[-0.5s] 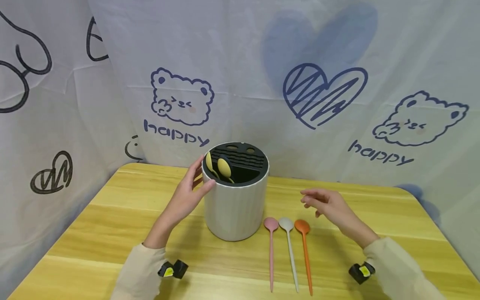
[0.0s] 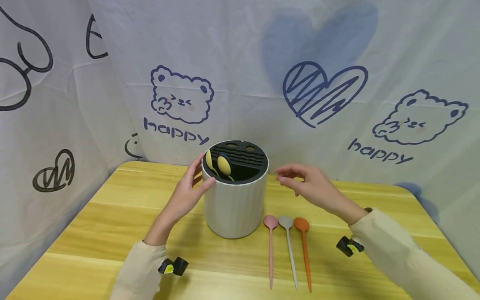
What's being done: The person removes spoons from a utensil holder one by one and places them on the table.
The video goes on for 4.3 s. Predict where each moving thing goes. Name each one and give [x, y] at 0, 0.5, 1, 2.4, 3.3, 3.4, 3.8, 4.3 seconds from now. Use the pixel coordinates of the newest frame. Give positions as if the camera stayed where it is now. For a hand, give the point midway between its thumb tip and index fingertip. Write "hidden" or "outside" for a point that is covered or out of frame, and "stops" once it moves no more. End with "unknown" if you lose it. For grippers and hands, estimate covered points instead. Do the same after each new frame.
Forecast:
dark blue plastic spoon: hidden hidden hidden [231, 162] [244, 145] [246, 144] [250, 136] [265, 119]
right hand: [273, 176] [252, 163] [233, 159] [234, 159] [247, 140] [249, 137] [257, 123] [273, 99]

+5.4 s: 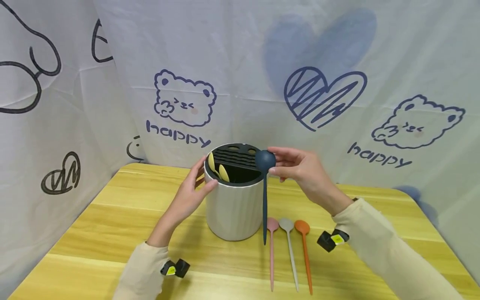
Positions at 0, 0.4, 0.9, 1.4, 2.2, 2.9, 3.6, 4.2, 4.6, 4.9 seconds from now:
dark blue plastic spoon: [265, 187] [274, 203] [281, 221] [288, 228] [312, 239] [320, 242] [320, 246] stops
right hand: [267, 160] [275, 175] [281, 194] [286, 200] [307, 210] [315, 216] [313, 219] [312, 220] [313, 220] [314, 217]

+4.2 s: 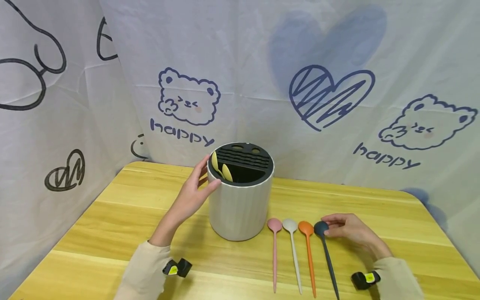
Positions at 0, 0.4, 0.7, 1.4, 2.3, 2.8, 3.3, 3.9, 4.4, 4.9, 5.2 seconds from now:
right hand: [317, 222] [318, 222] [319, 219] [315, 204] [278, 199] [260, 176] [239, 165] [228, 169] [229, 174] [234, 169] [238, 165]

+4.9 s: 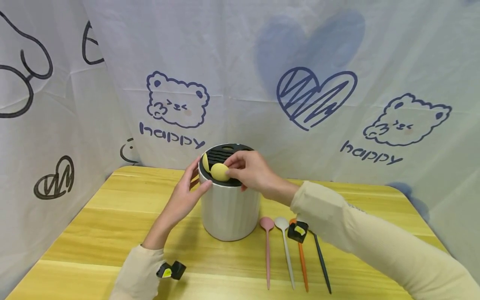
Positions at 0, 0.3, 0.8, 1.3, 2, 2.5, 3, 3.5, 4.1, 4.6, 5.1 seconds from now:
yellow plastic spoon: [220, 172] [223, 170] [236, 160] [244, 148] [252, 128] [260, 138] [267, 165] [282, 186] [290, 202] [300, 214] [315, 224]
right hand: [224, 169] [228, 166] [237, 151] [245, 138] [257, 109] [262, 118] [268, 140] [277, 159] [283, 176] [293, 187] [308, 196]

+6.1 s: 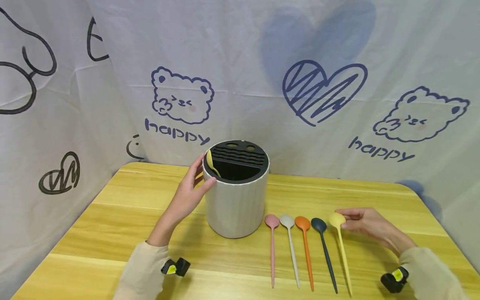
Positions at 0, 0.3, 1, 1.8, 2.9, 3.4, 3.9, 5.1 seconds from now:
yellow plastic spoon: [341, 243] [343, 243] [343, 243] [342, 248] [340, 255] stops
right hand: [331, 215] [331, 218] [330, 219] [330, 219] [330, 195] [303, 172] [272, 156] [212, 156]

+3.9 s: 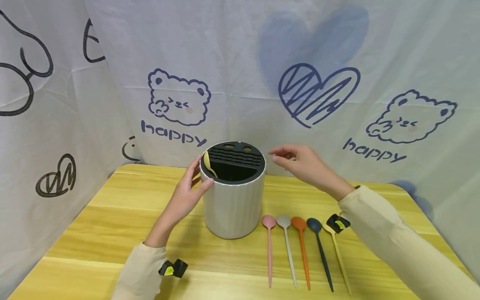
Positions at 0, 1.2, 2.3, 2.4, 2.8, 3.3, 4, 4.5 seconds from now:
yellow plastic spoon: [208, 162] [208, 161] [215, 153] [217, 152] [223, 143] [235, 130] [255, 131] [259, 155]
right hand: [268, 157] [210, 157] [216, 147] [217, 144] [225, 130] [239, 113] [254, 104] [257, 130]

